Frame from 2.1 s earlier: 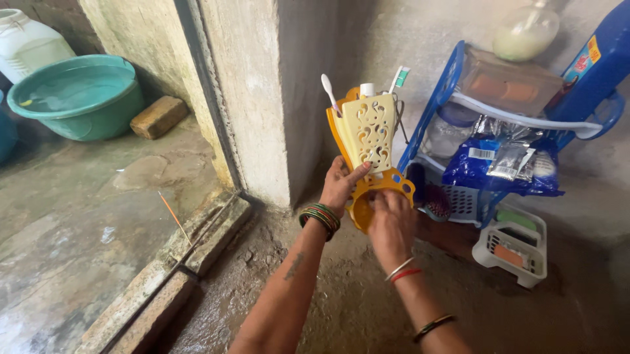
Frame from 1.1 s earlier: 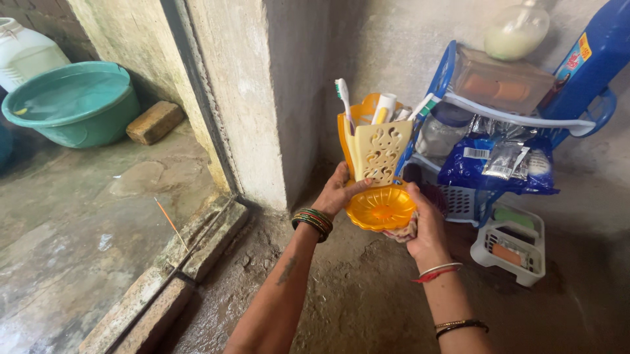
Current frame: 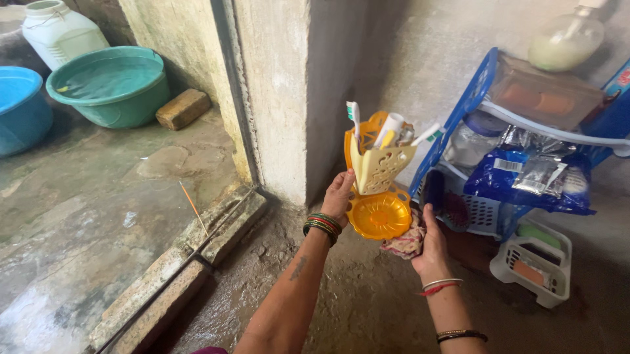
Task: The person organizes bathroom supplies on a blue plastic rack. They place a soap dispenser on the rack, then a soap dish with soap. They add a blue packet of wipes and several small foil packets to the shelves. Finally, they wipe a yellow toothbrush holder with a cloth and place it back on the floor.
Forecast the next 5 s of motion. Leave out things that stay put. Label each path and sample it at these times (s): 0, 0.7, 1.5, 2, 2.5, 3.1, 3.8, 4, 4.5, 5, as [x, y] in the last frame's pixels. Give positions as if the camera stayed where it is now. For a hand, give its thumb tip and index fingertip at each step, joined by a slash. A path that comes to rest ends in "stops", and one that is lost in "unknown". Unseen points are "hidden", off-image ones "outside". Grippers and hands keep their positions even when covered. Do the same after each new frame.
yellow toothbrush holder with toothbrushes: [379, 177] [376, 192] [389, 184] [425, 193] [378, 180] [371, 193] [405, 225] [406, 228] [389, 231] [367, 226]
pink patterned cloth: [406, 240] [437, 219] [406, 190] [398, 180] [368, 218] [378, 269] [397, 316] stops
left hand: [351, 171]/[357, 178] [340, 179]/[354, 189] [361, 183]/[373, 196] [374, 201]/[377, 202] [347, 185]/[361, 193] [343, 181]/[350, 191] [380, 201]/[388, 208] [382, 205]/[389, 211] [370, 215]/[374, 210] [345, 196]/[346, 208]
right hand: [428, 206]/[410, 206] [469, 202]/[460, 198] [390, 203]/[395, 189] [375, 199]/[376, 182] [375, 217]/[374, 203] [391, 249]/[386, 249] [433, 255]/[428, 248] [424, 258]/[420, 247] [401, 260]/[400, 250] [380, 254]/[381, 246]

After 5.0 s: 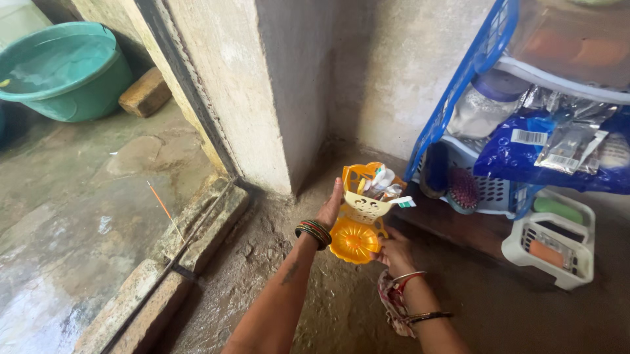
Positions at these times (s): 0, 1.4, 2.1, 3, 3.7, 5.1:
yellow toothbrush holder with toothbrushes: [364, 209] [365, 196] [379, 164] [385, 159] [376, 154] [377, 157]
left hand: [336, 181]/[340, 192] [357, 171]/[345, 176] [351, 136]/[359, 153] [361, 143]/[363, 161] [390, 167]/[383, 161] [540, 227]/[525, 211]
right hand: [380, 237]/[381, 228] [377, 184]/[377, 181] [392, 148]/[398, 144] [392, 148]/[387, 148] [395, 177]/[400, 168] [541, 226]/[555, 211]

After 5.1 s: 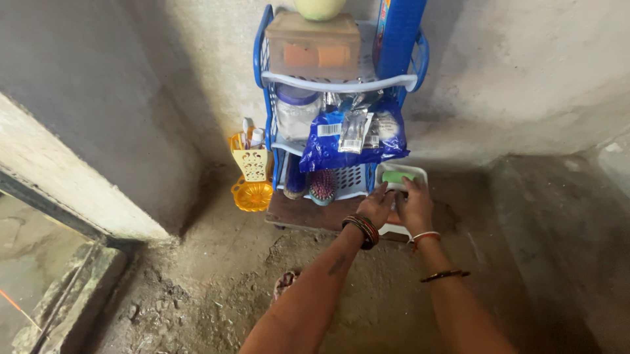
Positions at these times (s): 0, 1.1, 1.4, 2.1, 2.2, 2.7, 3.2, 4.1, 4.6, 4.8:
white soap dish with soaps: [400, 200] [396, 236] [356, 252] [261, 262] [250, 262] [215, 267] [203, 279] stops
left hand: [392, 193]/[384, 183] [387, 229]/[373, 206] [353, 236]/[342, 209] [255, 247]/[244, 235] [244, 247]/[233, 238] [210, 254]/[200, 246] [214, 249]/[202, 238] [326, 192]/[315, 184] [334, 186]/[319, 182] [330, 191]/[316, 187]
right hand: [397, 192]/[403, 176] [415, 229]/[415, 217] [378, 243]/[378, 229] [285, 250]/[280, 240] [272, 250]/[267, 242] [236, 259]/[233, 250] [231, 264]/[228, 246] [333, 194]/[339, 175] [345, 178]/[335, 182] [343, 194]/[344, 182]

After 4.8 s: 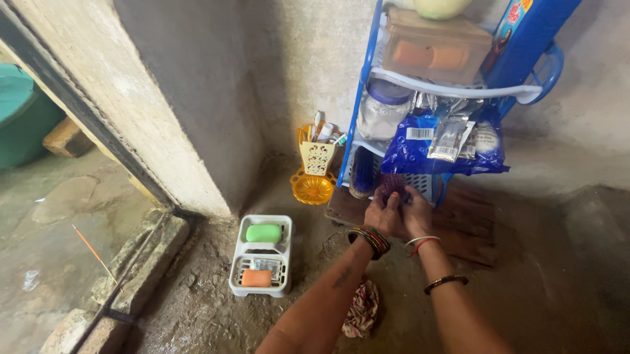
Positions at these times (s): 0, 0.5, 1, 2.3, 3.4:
pink-bristled scrub brush: [392, 188] [394, 210] [338, 240] [330, 279] [330, 279]
left hand: [397, 194]/[378, 187] [389, 210]/[373, 200] [331, 246]/[328, 237] [372, 187]/[357, 176] [365, 182]/[350, 179]
right hand: [403, 199]/[405, 187] [406, 231]/[413, 217] [352, 263]/[356, 240] [379, 190]/[380, 179] [374, 191]/[374, 179]

